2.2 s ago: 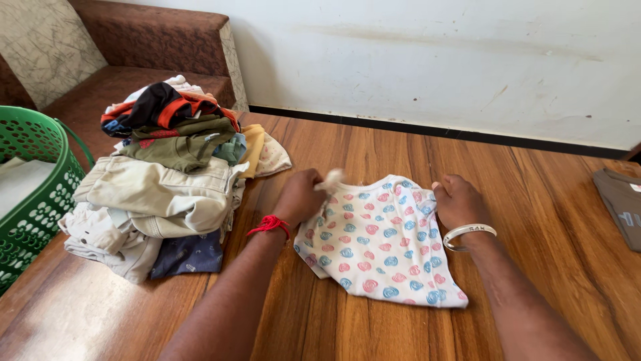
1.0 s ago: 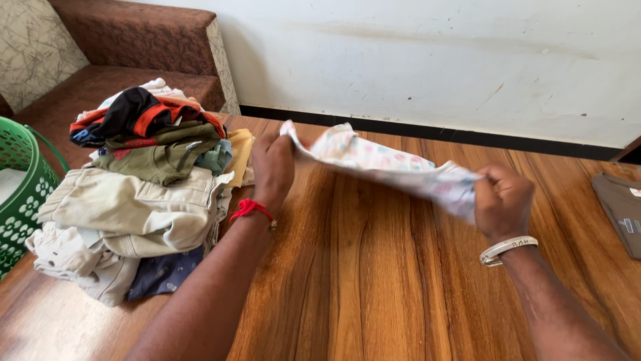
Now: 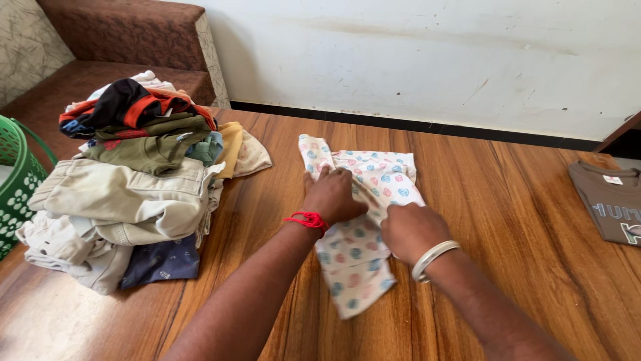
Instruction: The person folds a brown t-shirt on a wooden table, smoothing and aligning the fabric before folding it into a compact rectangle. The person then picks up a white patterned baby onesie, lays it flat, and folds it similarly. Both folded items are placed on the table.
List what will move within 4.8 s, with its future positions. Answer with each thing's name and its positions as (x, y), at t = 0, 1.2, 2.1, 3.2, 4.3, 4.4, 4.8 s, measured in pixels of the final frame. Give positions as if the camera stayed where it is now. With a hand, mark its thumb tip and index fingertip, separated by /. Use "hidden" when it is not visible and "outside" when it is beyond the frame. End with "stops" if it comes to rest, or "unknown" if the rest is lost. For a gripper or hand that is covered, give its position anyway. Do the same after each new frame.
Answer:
left hand: (360, 207)/(346, 176) (294, 182)/(296, 166) (340, 177)/(313, 152) (371, 215)/(350, 164) (370, 235)/(342, 192) (369, 240)/(339, 193) (360, 242)/(336, 188)
right hand: (391, 225)/(399, 231) (438, 195)/(449, 189) (359, 212)/(374, 180) (394, 172)/(425, 154) (388, 205)/(409, 176) (380, 206)/(401, 177) (365, 228)/(383, 196)

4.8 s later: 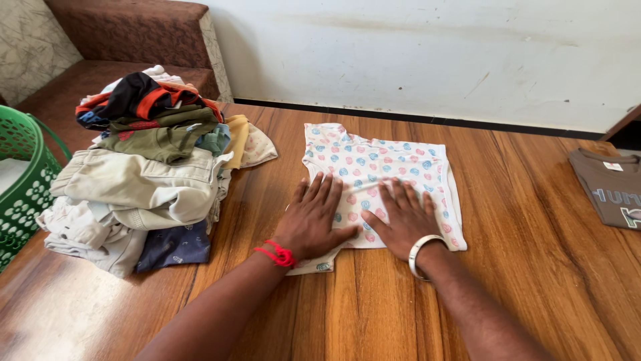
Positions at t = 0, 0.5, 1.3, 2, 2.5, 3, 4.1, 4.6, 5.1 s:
left hand: (362, 226)/(337, 175) (371, 212)/(351, 165) (372, 234)/(359, 179) (385, 191)/(364, 154) (363, 208)/(351, 159) (371, 203)/(346, 160) (359, 166)/(327, 124) (373, 171)/(351, 137) (369, 189)/(346, 146)
right hand: (366, 214)/(384, 183) (364, 227)/(387, 184) (338, 205)/(346, 182) (407, 208)/(426, 181) (333, 186)/(348, 164) (364, 176)/(382, 155) (388, 166)/(411, 146) (389, 167)/(412, 146) (365, 157)/(390, 131)

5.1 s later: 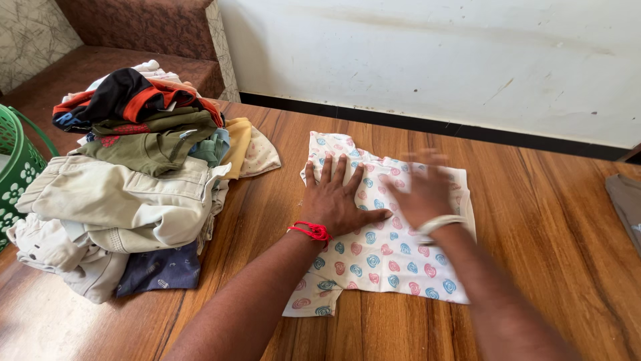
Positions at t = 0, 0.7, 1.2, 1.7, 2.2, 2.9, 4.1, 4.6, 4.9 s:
white baby shirt with pink and blue swirls: (381, 223) (383, 224) (382, 229) (394, 230) (394, 235) (392, 235) (399, 207) (397, 213) (397, 217)
left hand: (383, 217)/(358, 165) (386, 217)/(359, 168) (383, 219)/(356, 171) (374, 239)/(360, 223) (380, 280)/(360, 207) (382, 330)/(357, 241) (352, 243)/(338, 236) (344, 322)/(333, 222) (354, 295)/(333, 208)
right hand: (380, 179)/(409, 150) (410, 198)/(441, 172) (390, 224)/(414, 194) (423, 228)/(447, 197) (340, 254)/(363, 215) (424, 254)/(451, 220) (357, 230)/(371, 195) (327, 254)/(342, 210) (307, 278)/(339, 221)

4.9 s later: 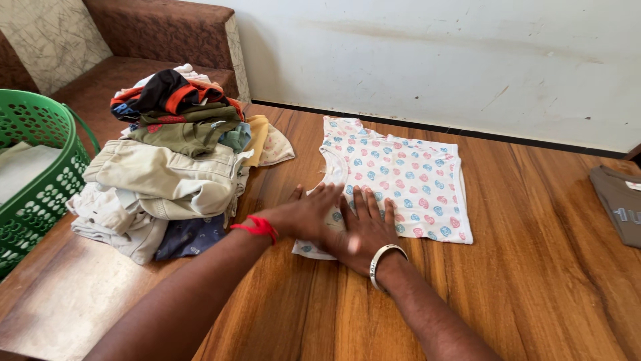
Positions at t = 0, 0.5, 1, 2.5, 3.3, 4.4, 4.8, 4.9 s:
white baby shirt with pink and blue swirls: (393, 187) (383, 183) (379, 191) (384, 228) (383, 231) (387, 177) (392, 180) (391, 191)
left hand: (356, 248)/(338, 183) (362, 202)/(355, 174) (379, 229)/(350, 181) (387, 238)/(354, 184) (324, 176)/(313, 177) (330, 197)/(326, 186) (332, 215)/(333, 208) (341, 220)/(333, 210)
right hand: (317, 238)/(343, 193) (363, 199)/(364, 177) (405, 214)/(426, 188) (417, 203)/(439, 180) (446, 180)/(447, 182) (436, 222)/(439, 186) (436, 231)/(437, 227) (438, 224)/(445, 237)

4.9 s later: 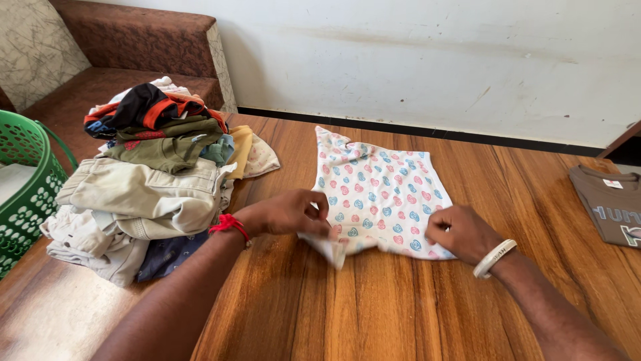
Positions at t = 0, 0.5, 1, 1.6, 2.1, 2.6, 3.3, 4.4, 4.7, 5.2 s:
white baby shirt with pink and blue swirls: (379, 201) (377, 203) (381, 203) (382, 214) (367, 223) (364, 225) (361, 222) (367, 221) (369, 220) (381, 224)
left hand: (329, 232)/(322, 223) (357, 222)/(344, 189) (377, 247)/(339, 186) (380, 222)/(352, 179) (373, 236)/(343, 185) (321, 166)/(303, 154) (299, 148)/(291, 136) (355, 188)/(332, 152) (349, 186)/(326, 153) (382, 233)/(356, 184)
right hand: (426, 233)/(434, 245) (351, 218)/(350, 193) (404, 228)/(428, 202) (397, 233)/(429, 217) (372, 199)/(389, 178) (387, 202)/(408, 176) (386, 201)/(406, 176) (396, 184)/(416, 163) (395, 185)/(415, 164) (430, 183)/(464, 161)

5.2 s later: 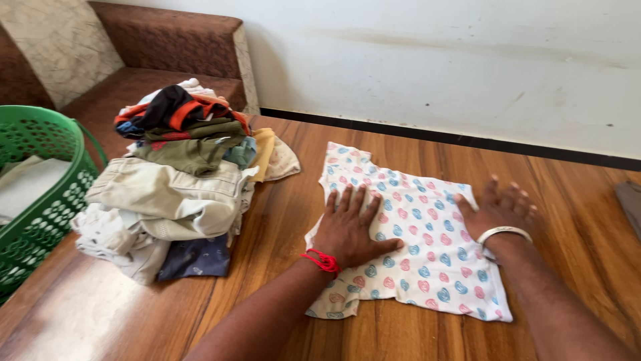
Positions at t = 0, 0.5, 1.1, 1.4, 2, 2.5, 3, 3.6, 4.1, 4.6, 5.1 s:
white baby shirt with pink and blue swirls: (403, 235) (400, 234) (400, 236) (394, 230) (398, 232) (400, 231) (398, 229) (407, 232) (403, 222) (403, 220) (405, 230)
left hand: (403, 245)/(378, 192) (396, 245)/(372, 195) (378, 252)/(382, 242) (374, 262)/(381, 263) (317, 249)/(325, 248) (341, 251)/(349, 247) (413, 278)/(417, 270) (455, 306)/(452, 298) (450, 273)/(441, 244) (435, 255)/(428, 241) (345, 252)/(351, 250)
right hand: (456, 195)/(494, 173) (401, 231)/(425, 204) (444, 257)/(437, 256) (407, 267)/(396, 267) (487, 272)/(481, 278) (396, 280)/(395, 273) (470, 282)/(466, 274) (494, 318)/(492, 300) (493, 252)/(493, 253) (483, 263)/(499, 259) (374, 300)/(367, 281)

